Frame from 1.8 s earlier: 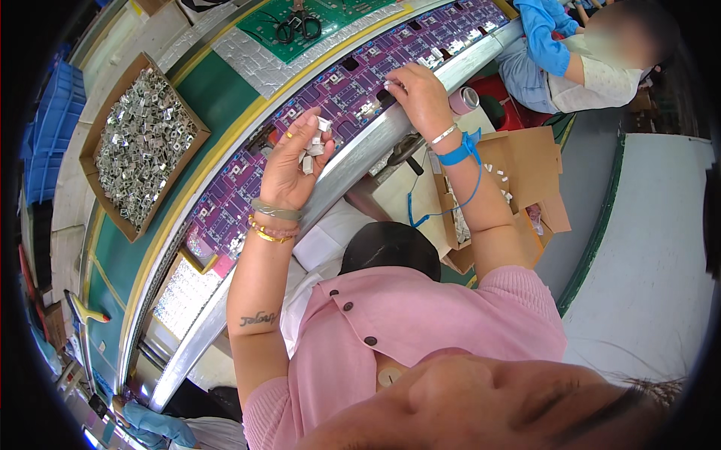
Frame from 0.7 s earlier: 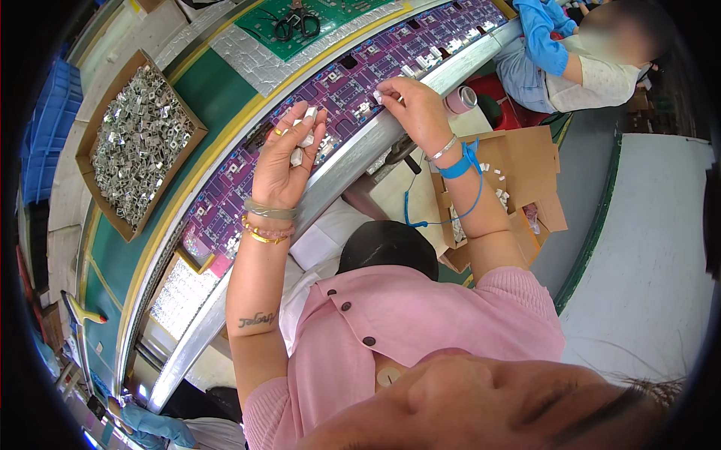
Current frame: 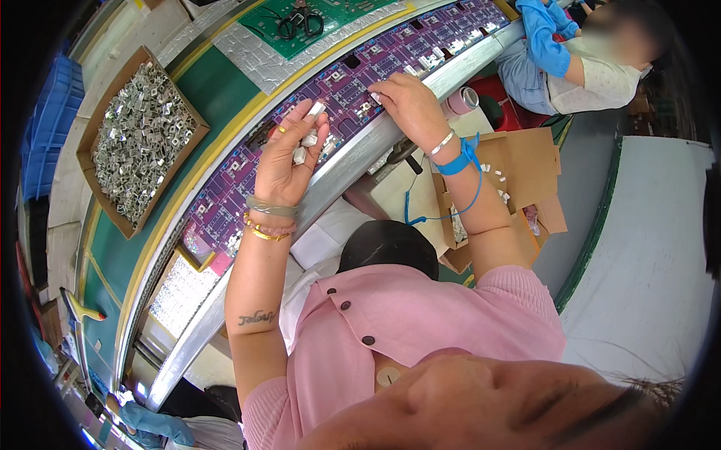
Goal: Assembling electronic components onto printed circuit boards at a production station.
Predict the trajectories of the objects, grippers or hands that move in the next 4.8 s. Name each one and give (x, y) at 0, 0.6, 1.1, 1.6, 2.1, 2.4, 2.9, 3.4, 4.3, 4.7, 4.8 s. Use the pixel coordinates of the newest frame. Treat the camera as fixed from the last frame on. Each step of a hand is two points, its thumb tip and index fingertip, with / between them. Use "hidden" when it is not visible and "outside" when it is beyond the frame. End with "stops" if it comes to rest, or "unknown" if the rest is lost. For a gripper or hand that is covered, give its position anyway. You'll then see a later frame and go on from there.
bunch of white plastic connectors: (306, 137) (325, 152) (264, 154) (279, 164) (287, 169) (290, 172) (267, 173) (269, 170) (287, 179) (248, 153) (252, 155)
small white plastic connector: (375, 97) (384, 115) hidden hidden hidden hidden hidden hidden hidden hidden hidden
small white plastic connector: (317, 109) (341, 117) (366, 111) (362, 112) (359, 111) hidden hidden hidden hidden hidden hidden
small white plastic connector: hidden hidden hidden hidden (305, 135) (313, 139) (358, 120) (351, 120) (368, 106) stops
left hand: (308, 117)/(310, 105) (327, 124)/(337, 114) (258, 138)/(276, 122) (270, 143)/(283, 134) (288, 150)/(292, 136) (295, 153)/(299, 140) (267, 149)/(276, 126) (245, 136)/(278, 131) (280, 143)/(304, 146) (222, 146)/(244, 123) (226, 144)/(246, 123)
right hand: (382, 97)/(376, 92) (357, 118)/(349, 104) (375, 116)/(368, 101) (370, 116)/(367, 106) (365, 114)/(362, 106) (348, 122)/(340, 109) (358, 127)/(352, 115) (350, 128)/(348, 118) (299, 158)/(290, 142) (332, 151)/(328, 141) (331, 151)/(328, 142)

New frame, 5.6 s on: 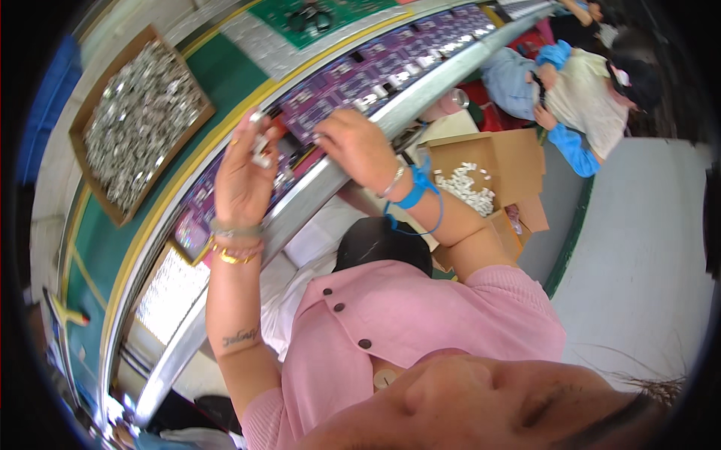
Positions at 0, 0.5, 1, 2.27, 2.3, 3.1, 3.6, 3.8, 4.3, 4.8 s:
bunch of white plastic connectors: (261, 144) (262, 146) (272, 147) (226, 185) (226, 185) (232, 184) (232, 182) (240, 186) (214, 182) (201, 189)
small white plastic connector: hidden (256, 113) (272, 114) (293, 165) (293, 165) (287, 163) (283, 163) (288, 168) hidden hidden
small white plastic connector: hidden hidden hidden (221, 161) (222, 161) (235, 159) (235, 161) (252, 163) (276, 180) (270, 189)
left hand: (250, 123)/(260, 111) (242, 118)/(257, 115) (260, 116)/(275, 119) (206, 153)/(228, 147) (208, 153)/(229, 147) (226, 159)/(238, 145) (229, 162)/(238, 148) (250, 166)/(254, 151) (209, 170)/(209, 140) (175, 159)/(193, 139)
right hand: (323, 143)/(322, 133) (326, 141)/(325, 133) (325, 138)/(322, 128) (300, 166)/(298, 157) (300, 166)/(298, 158) (293, 164)/(293, 155) (289, 169)/(290, 157) (288, 164)/(288, 149) (280, 188)/(274, 175) (279, 191)/(278, 183)

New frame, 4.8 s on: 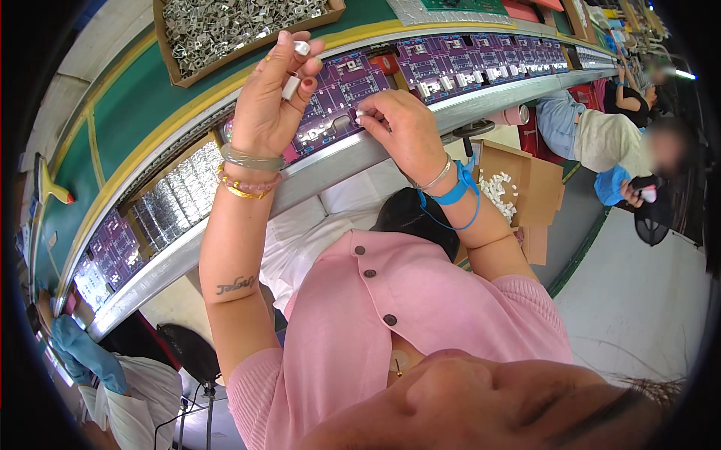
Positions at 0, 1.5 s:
small white plastic connector: (301, 47) (358, 79)
left hand: (285, 40)/(305, 34) (352, 82)/(352, 71)
right hand: (366, 122)/(369, 113) (358, 98)/(361, 65)

